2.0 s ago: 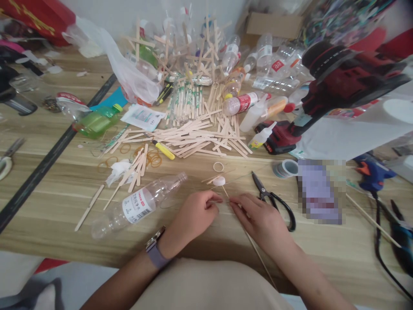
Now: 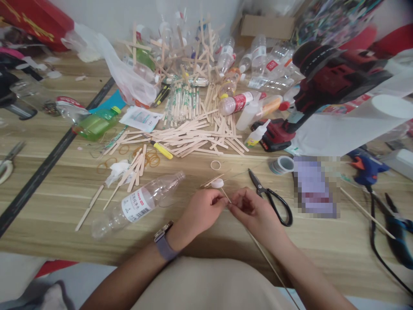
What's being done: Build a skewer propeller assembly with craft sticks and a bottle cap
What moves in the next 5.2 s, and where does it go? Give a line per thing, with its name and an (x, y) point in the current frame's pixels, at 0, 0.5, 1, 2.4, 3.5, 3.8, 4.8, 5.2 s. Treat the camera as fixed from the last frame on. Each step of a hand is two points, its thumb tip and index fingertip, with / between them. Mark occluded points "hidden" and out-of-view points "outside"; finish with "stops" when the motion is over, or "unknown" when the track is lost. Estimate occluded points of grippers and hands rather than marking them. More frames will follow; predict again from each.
long skewer with white cap and craft-stick propeller: (246, 227) (243, 231) (248, 232) (240, 228) (237, 228) stops
right hand: (228, 202)/(233, 205) (228, 208)/(234, 203) (231, 208)/(225, 210) (229, 200)/(221, 201) (225, 201)/(225, 206) stops

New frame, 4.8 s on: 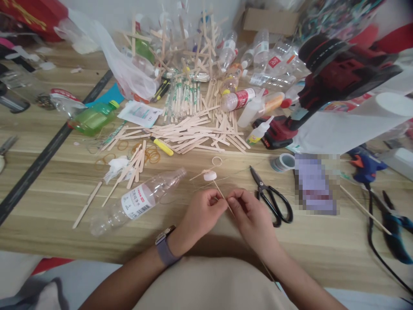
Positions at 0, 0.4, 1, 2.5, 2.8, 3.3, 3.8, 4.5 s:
long skewer with white cap and craft-stick propeller: (240, 227) (239, 226) (235, 226) (245, 231) (254, 228) (250, 232) stops
thin tan string: (226, 199) (228, 200) (227, 201) (220, 187) (225, 193) (225, 193) (228, 203) (230, 202)
left hand: (224, 201)/(224, 208) (227, 203)/(227, 210) (225, 204)/(226, 210) (227, 198)/(224, 205) (230, 198)/(228, 207) (234, 201)/(233, 210) (238, 204)/(240, 208) (235, 201)/(233, 205)
right hand: (230, 197)/(228, 203) (231, 199)/(228, 204) (231, 200)/(227, 205) (236, 201)/(228, 205) (239, 197)/(238, 201) (238, 201)/(237, 206) (232, 203)/(233, 209) (236, 207)/(229, 194)

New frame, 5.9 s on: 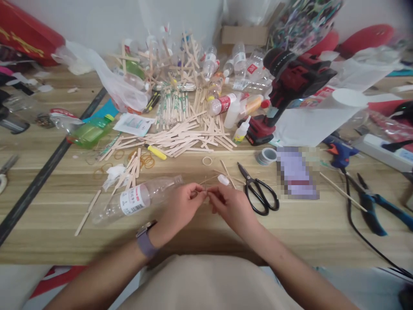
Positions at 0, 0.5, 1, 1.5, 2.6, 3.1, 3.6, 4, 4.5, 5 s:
thin tan string: (206, 186) (202, 184) (199, 183) (202, 184) (204, 189) (205, 192) (207, 194) (207, 195) (204, 191) (205, 194)
left hand: (207, 192)/(208, 197) (201, 197)/(203, 203) (200, 198)/(201, 209) (202, 195)/(204, 200) (203, 199)/(204, 202) (203, 200)/(204, 203) (200, 209)/(203, 219) (207, 211)/(205, 223) (208, 209)/(212, 205) (199, 208)/(206, 209)
right hand: (211, 193)/(207, 196) (208, 199)/(204, 204) (208, 194)/(204, 199) (211, 197)/(204, 194) (211, 197)/(205, 199) (212, 196)/(208, 197) (215, 189)/(207, 191) (213, 188)/(205, 192) (217, 190)/(205, 194) (214, 205)/(205, 202)

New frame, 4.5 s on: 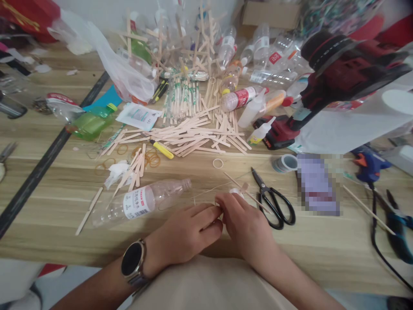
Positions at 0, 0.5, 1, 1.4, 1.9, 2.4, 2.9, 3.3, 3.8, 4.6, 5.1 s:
long skewer with white cap and craft-stick propeller: (221, 212) (221, 212) (222, 213) (223, 212) (206, 228) (205, 231) (208, 244) (230, 254) (255, 233) (261, 219) (246, 232)
thin tan string: (216, 201) (217, 206) (218, 207) (222, 204) (216, 200) (218, 204) (231, 208) (233, 207) (232, 195) (232, 190) (228, 199)
left hand: (221, 225)/(224, 219) (210, 222)/(218, 223) (218, 231)/(221, 231) (220, 236)/(221, 237) (201, 194)/(211, 186) (219, 210)/(221, 214) (220, 204)/(211, 210) (230, 208)/(221, 216) (221, 198)/(227, 208) (225, 193)/(230, 198) (224, 207)/(231, 212)
right hand: (231, 203)/(216, 205) (228, 221)/(217, 216) (227, 216)/(220, 212) (227, 214)/(220, 212) (224, 213)/(219, 216) (222, 214)/(219, 218) (235, 213)/(232, 215) (238, 209)/(240, 218) (238, 195)/(239, 200) (234, 189)/(231, 193) (239, 203)/(236, 207)

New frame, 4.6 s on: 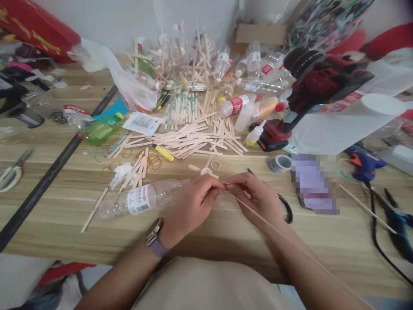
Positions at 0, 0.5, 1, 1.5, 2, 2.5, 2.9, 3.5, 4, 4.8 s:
long skewer with white cap and craft-stick propeller: (253, 211) (241, 226) (234, 233) (235, 231) (235, 230) (232, 226) (232, 227) (232, 227) (234, 227) (238, 225)
thin tan string: (226, 185) (224, 195) (221, 205) (210, 197) (212, 199) (209, 200) (208, 199) (208, 202) (209, 203) (215, 202)
left hand: (219, 188)/(224, 193) (220, 204)/(227, 208) (217, 203)/(224, 210) (216, 202)/(221, 205) (218, 205)/(220, 206) (211, 206)/(216, 206) (210, 204)/(216, 206) (211, 201)/(217, 202) (213, 203)/(218, 208) (210, 202)/(214, 208)
right hand: (228, 185)/(225, 189) (233, 198)/(232, 203) (227, 207)/(223, 214) (223, 203)/(219, 196) (225, 211)/(221, 217) (222, 209)/(220, 204) (221, 212)/(213, 202) (222, 207)/(214, 205) (224, 202)/(221, 208) (233, 197)/(239, 207)

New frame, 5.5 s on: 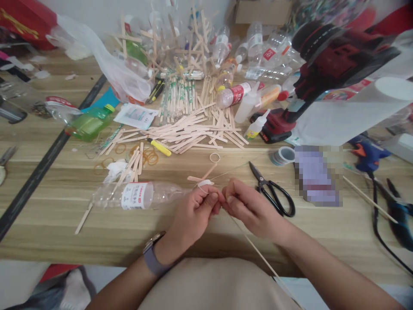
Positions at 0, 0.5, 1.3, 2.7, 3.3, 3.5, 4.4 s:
long skewer with white cap and craft-stick propeller: (241, 229) (242, 230) (257, 208) (248, 217) (241, 209) (241, 203) (230, 216)
thin tan string: (221, 194) (220, 195) (219, 177) (228, 183) (225, 180) (222, 174) (214, 187)
left hand: (220, 190)/(222, 205) (219, 191)/(222, 207) (214, 197)/(218, 201) (222, 189)/(233, 192) (225, 180)/(226, 186) (222, 174)/(227, 177) (212, 196)/(216, 203)
right hand: (224, 198)/(234, 207) (227, 199)/(233, 208) (246, 168)/(249, 176) (238, 171)/(247, 183) (234, 169)/(241, 180) (226, 163)/(235, 170) (220, 185)/(222, 191)

